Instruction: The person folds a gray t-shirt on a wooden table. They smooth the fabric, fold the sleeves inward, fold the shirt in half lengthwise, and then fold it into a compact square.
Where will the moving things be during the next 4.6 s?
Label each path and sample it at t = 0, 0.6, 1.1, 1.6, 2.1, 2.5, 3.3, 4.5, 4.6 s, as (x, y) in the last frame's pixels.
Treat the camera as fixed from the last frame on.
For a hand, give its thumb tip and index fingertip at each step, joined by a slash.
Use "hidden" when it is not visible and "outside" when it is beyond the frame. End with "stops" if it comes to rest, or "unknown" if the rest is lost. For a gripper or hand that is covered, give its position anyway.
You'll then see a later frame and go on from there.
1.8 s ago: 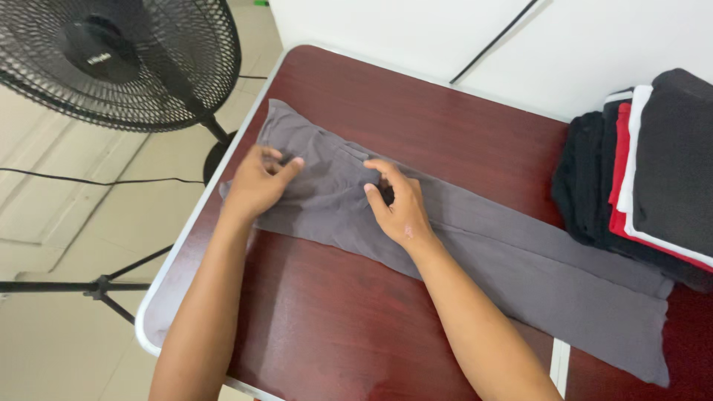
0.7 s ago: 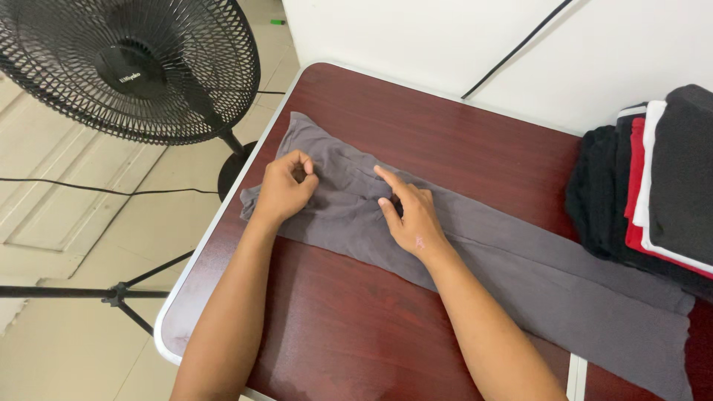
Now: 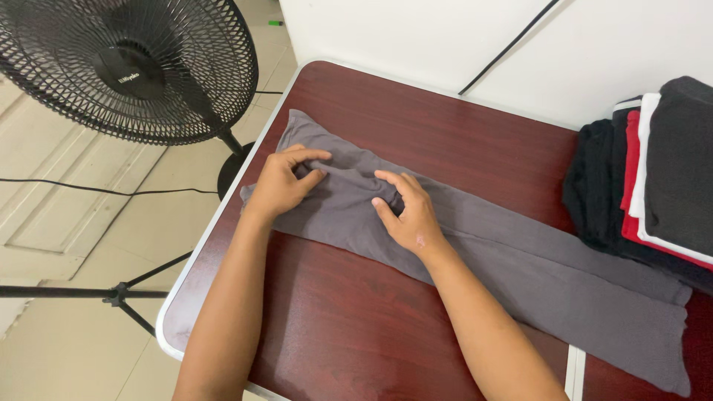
gray garment: (466, 250) (465, 250) (466, 250) (474, 251) (437, 235) (432, 233) (447, 233) (484, 241) (476, 243)
left hand: (322, 176)/(326, 157) (331, 149)/(326, 147) (331, 148)/(320, 139) (285, 183)/(269, 184) (274, 196)/(258, 187) (264, 185)/(250, 187) (527, 265)/(533, 260) (608, 287)/(598, 285) (605, 287)/(597, 284)
right hand: (377, 199)/(379, 175) (384, 186)/(389, 166) (386, 189)/(390, 178) (390, 196)/(387, 176) (412, 226)/(433, 186) (570, 297)/(600, 258) (618, 321)/(628, 314) (684, 321)/(695, 312) (678, 326)/(688, 318)

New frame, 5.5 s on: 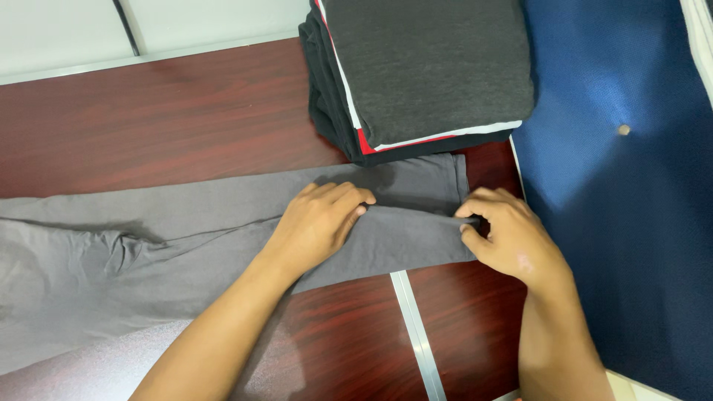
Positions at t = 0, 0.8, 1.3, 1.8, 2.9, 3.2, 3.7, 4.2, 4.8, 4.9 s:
gray garment: (223, 245) (203, 248) (192, 249) (186, 251) (172, 266) (181, 260) (175, 265) (200, 240) (106, 297) (82, 317)
left hand: (367, 210)/(367, 202) (366, 217)/(360, 200) (358, 224)/(343, 187) (251, 288)/(237, 226) (121, 306)/(76, 247) (127, 303)/(84, 245) (123, 302)/(79, 245) (114, 309)/(71, 258) outside/(224, 309) (210, 394)/(174, 294)
right hand: (462, 228)/(456, 216) (455, 206)/(443, 186) (453, 210)/(443, 180) (351, 248)/(351, 189) (415, 229)/(462, 179) (426, 220)/(464, 193) (419, 229)/(460, 210) (435, 271)/(458, 194) (273, 291)/(271, 183) (200, 284)/(209, 174)

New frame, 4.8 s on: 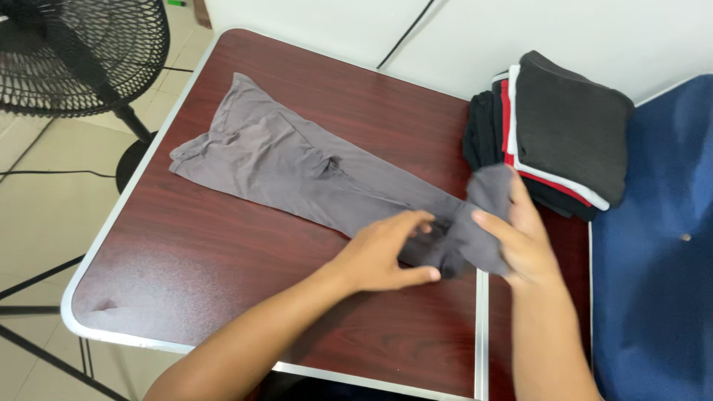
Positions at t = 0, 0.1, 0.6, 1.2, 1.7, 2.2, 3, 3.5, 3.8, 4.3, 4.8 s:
gray garment: (345, 184) (342, 183) (308, 164) (336, 179) (332, 175) (333, 176) (331, 178) (327, 171) (329, 182) (348, 168) (345, 164)
left hand: (434, 277)/(429, 218) (420, 253)/(403, 196) (343, 202)/(327, 161) (335, 198)/(329, 159) (338, 191)/(325, 167) (330, 183)/(308, 173) (346, 199)/(338, 169) (348, 261)/(329, 205) (339, 199)/(325, 178) (359, 154)/(348, 147) (342, 123)/(340, 107)
right hand: (473, 216)/(494, 162) (429, 195)/(453, 145) (393, 184)/(396, 160) (381, 205)/(392, 203) (390, 181)/(399, 175) (388, 181)/(393, 170) (386, 187)/(383, 170) (362, 208)/(357, 172) (365, 235)/(363, 195) (406, 231)/(393, 187) (402, 224)/(393, 182)

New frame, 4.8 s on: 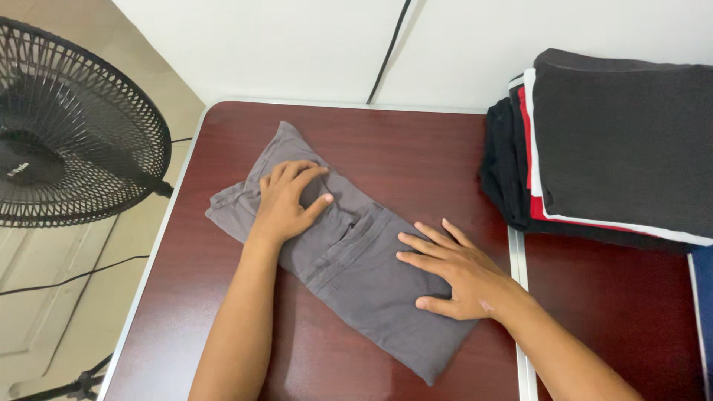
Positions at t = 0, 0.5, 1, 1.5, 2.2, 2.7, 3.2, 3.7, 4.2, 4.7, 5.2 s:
gray garment: (340, 247) (334, 247) (334, 252) (328, 242) (327, 229) (326, 234) (326, 236) (331, 236) (328, 243) (336, 237) (338, 234)
left hand: (328, 197)/(322, 178) (340, 195)/(331, 195) (377, 231)/(368, 227) (362, 218)/(356, 211) (388, 231)/(398, 201) (388, 228)/(390, 193) (413, 301)/(393, 234) (338, 248)/(307, 203) (348, 256)/(336, 218) stops
right hand: (420, 306)/(399, 256) (415, 293)/(399, 255) (415, 292)/(401, 255) (404, 302)/(395, 252) (403, 332)/(395, 268) (420, 297)/(408, 256) (425, 283)/(420, 235) (414, 318)/(415, 263) (378, 310)/(364, 267) (384, 250)/(375, 215) (380, 213)/(385, 204)

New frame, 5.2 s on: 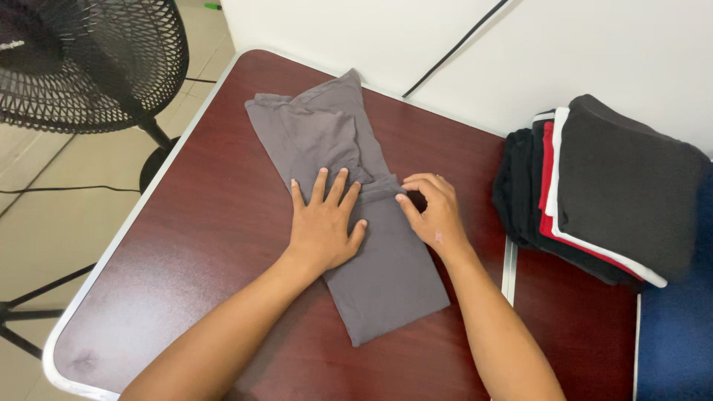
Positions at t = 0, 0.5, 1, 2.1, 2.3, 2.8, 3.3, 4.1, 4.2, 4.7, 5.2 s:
left hand: (361, 224)/(354, 183) (370, 218)/(369, 180) (396, 198)/(398, 186) (395, 205)/(395, 198) (396, 205)/(396, 198) (402, 209)/(396, 201) (397, 190)/(394, 183) (353, 231)/(351, 186) (345, 230)/(341, 188) (342, 235)/(347, 195) (339, 223)/(346, 188)
right hand: (399, 197)/(407, 190) (406, 197)/(411, 193) (411, 198)/(414, 196) (412, 201)/(414, 199) (409, 203)/(412, 200) (412, 199)/(414, 198) (416, 195)/(419, 190) (384, 218)/(390, 181) (391, 213)/(402, 176) (365, 221)/(380, 180) (350, 225)/(350, 185)

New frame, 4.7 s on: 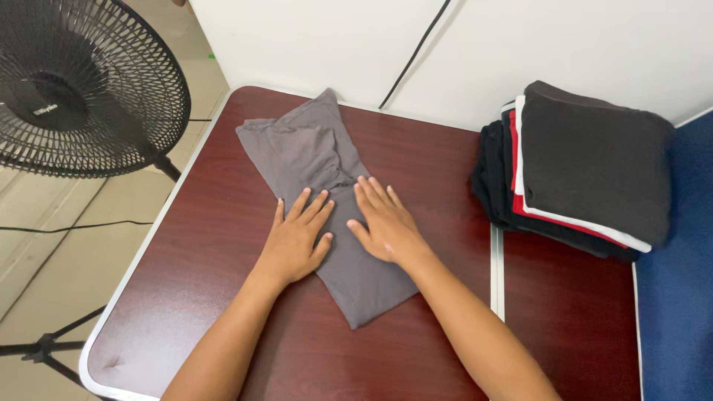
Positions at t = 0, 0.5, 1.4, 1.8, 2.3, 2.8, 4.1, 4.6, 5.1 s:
gray garment: (338, 203) (345, 207) (344, 200) (343, 196) (341, 202) (341, 205) (341, 225) (337, 251) (330, 247)
left hand: (330, 238)/(330, 202) (327, 228)/(329, 196) (350, 252)/(323, 194) (376, 287)/(371, 220) (377, 320)/(380, 240) (369, 292)/(367, 235) (361, 310)/(349, 249) (271, 207)/(266, 195) (260, 205)/(255, 204)
right hand: (351, 224)/(360, 185) (336, 228)/(331, 193) (379, 246)/(377, 207) (374, 260)/(369, 225) (394, 233)/(391, 199) (390, 238)/(394, 199) (419, 249)/(418, 214) (369, 229)/(361, 201) (289, 199)/(294, 184)

